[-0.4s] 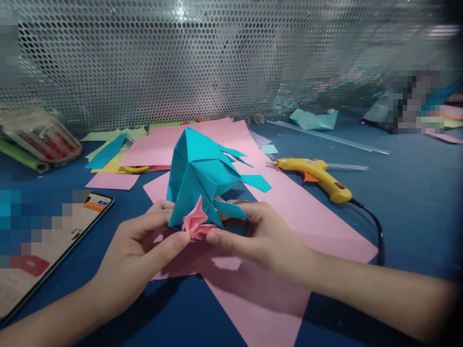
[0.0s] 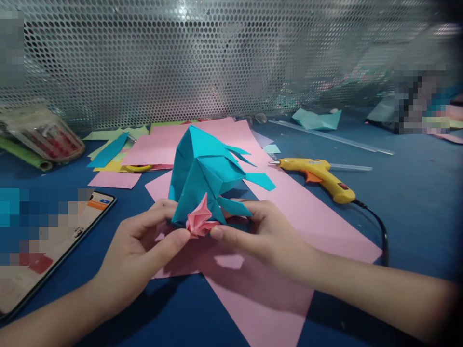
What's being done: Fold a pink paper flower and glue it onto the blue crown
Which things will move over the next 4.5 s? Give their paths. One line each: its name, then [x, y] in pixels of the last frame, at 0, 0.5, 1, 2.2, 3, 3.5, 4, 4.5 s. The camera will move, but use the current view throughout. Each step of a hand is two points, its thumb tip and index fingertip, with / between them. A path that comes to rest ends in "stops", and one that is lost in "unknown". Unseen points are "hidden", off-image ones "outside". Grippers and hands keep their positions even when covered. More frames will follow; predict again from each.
blue paper crown with pink flower: [208, 181] [201, 184] [198, 186] [198, 187] [198, 191] [210, 187] [209, 191] [209, 192]
left hand: [188, 227]/[199, 228] [177, 220]/[182, 230] [171, 227]/[176, 225] [184, 240]/[186, 233] [195, 245]/[183, 256] [203, 247]/[207, 242] [205, 249]/[208, 248] [206, 251]/[210, 245]
right hand: [209, 232]/[205, 233] [207, 232]/[198, 227] [205, 231]/[196, 227] [201, 234]/[198, 230] [198, 246]/[210, 255] [208, 242]/[206, 247] [206, 248]/[210, 257] [208, 245]/[218, 258]

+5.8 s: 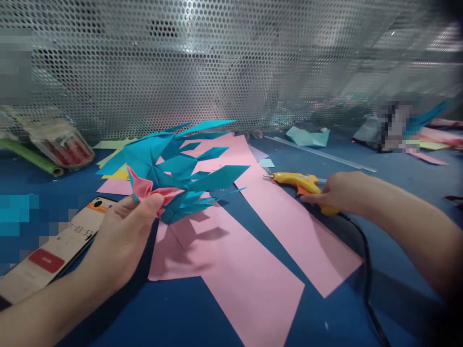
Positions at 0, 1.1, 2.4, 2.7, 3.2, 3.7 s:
blue paper crown with pink flower: [168, 175] [172, 185] [208, 197] [209, 195] [220, 150] [206, 155]
yellow hot glue gun: [307, 186] [317, 170] stops
left hand: [174, 188]/[172, 192] [169, 200]/[160, 206] [192, 216]/[202, 224] [193, 219]/[198, 218] [199, 236]/[197, 230] [190, 266]/[203, 242]
right hand: [295, 193]/[331, 201] [277, 178]/[282, 178] [245, 220]/[250, 234] [235, 229]/[261, 241] [237, 176]/[248, 178] [226, 169]/[226, 159]

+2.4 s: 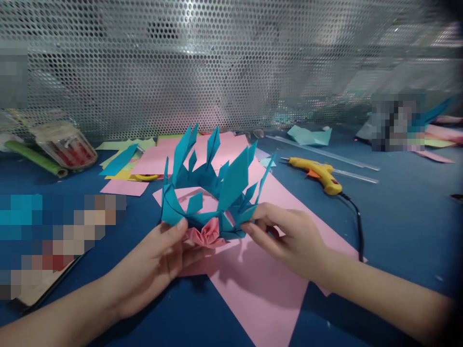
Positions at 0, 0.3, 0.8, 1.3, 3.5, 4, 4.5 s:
blue paper crown with pink flower: [210, 196] [211, 194] [221, 151] [207, 155] stops
pink square paper sheet: [197, 258] [197, 258] [197, 258] [197, 258] [223, 274] [214, 263] [223, 254]
left hand: [194, 215]/[204, 223] [195, 217]/[200, 217] [201, 235]/[199, 229] [193, 264]/[206, 241] unknown
right hand: [247, 218]/[252, 232] [237, 227]/[262, 239] [238, 175]/[250, 177] [228, 169]/[227, 159] [245, 294]/[229, 290] [245, 285]/[240, 286] [266, 231]/[243, 237]

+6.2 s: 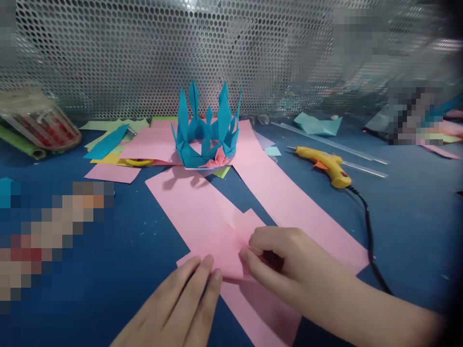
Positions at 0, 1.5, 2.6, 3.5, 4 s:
left hand: [199, 314]/[220, 276] [212, 318]/[234, 291] [227, 323]/[239, 303] [222, 327]/[240, 300] [220, 326]/[233, 291]
right hand: [246, 248]/[272, 270] [252, 243]/[269, 270] [249, 248]/[225, 249] [250, 245]/[225, 243] [259, 249]/[228, 233]

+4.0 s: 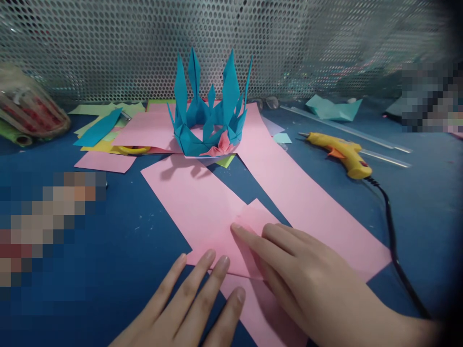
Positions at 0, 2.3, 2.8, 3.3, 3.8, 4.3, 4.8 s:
pink square paper sheet: [236, 248] [242, 250] [242, 259] [242, 270] [242, 287] [217, 258] [220, 250]
right hand: [267, 249]/[232, 229] [299, 300]/[260, 277] unknown

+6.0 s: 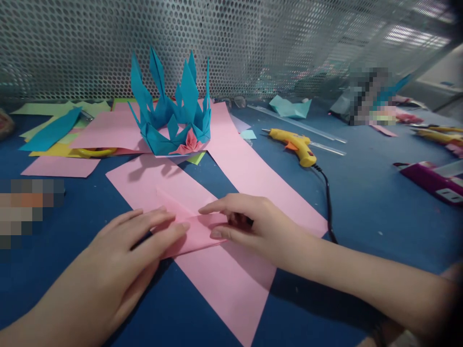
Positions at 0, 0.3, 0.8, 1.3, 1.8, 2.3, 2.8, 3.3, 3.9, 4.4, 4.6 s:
pink square paper sheet: [192, 231] [193, 230] [193, 230] [190, 233] [189, 232] [187, 239] [184, 244] stops
left hand: [154, 249]/[183, 231] [143, 257]/[190, 244] [146, 264]/[197, 247] [162, 258]/[186, 244] [147, 256]/[188, 251] [168, 265]/[182, 236] [171, 261]/[177, 222] [168, 256]/[168, 237] [164, 255]/[166, 241] [162, 252]/[169, 240] [161, 253]/[169, 241]
right hand: [212, 232]/[199, 216] [213, 233]/[199, 213] [214, 235]/[202, 216] [214, 233]/[199, 229] [220, 232]/[195, 243] [214, 242]/[192, 239] [213, 250]/[191, 256] [218, 248]/[190, 269] [215, 258]/[178, 269] [217, 260]/[168, 265] [220, 255]/[177, 269]

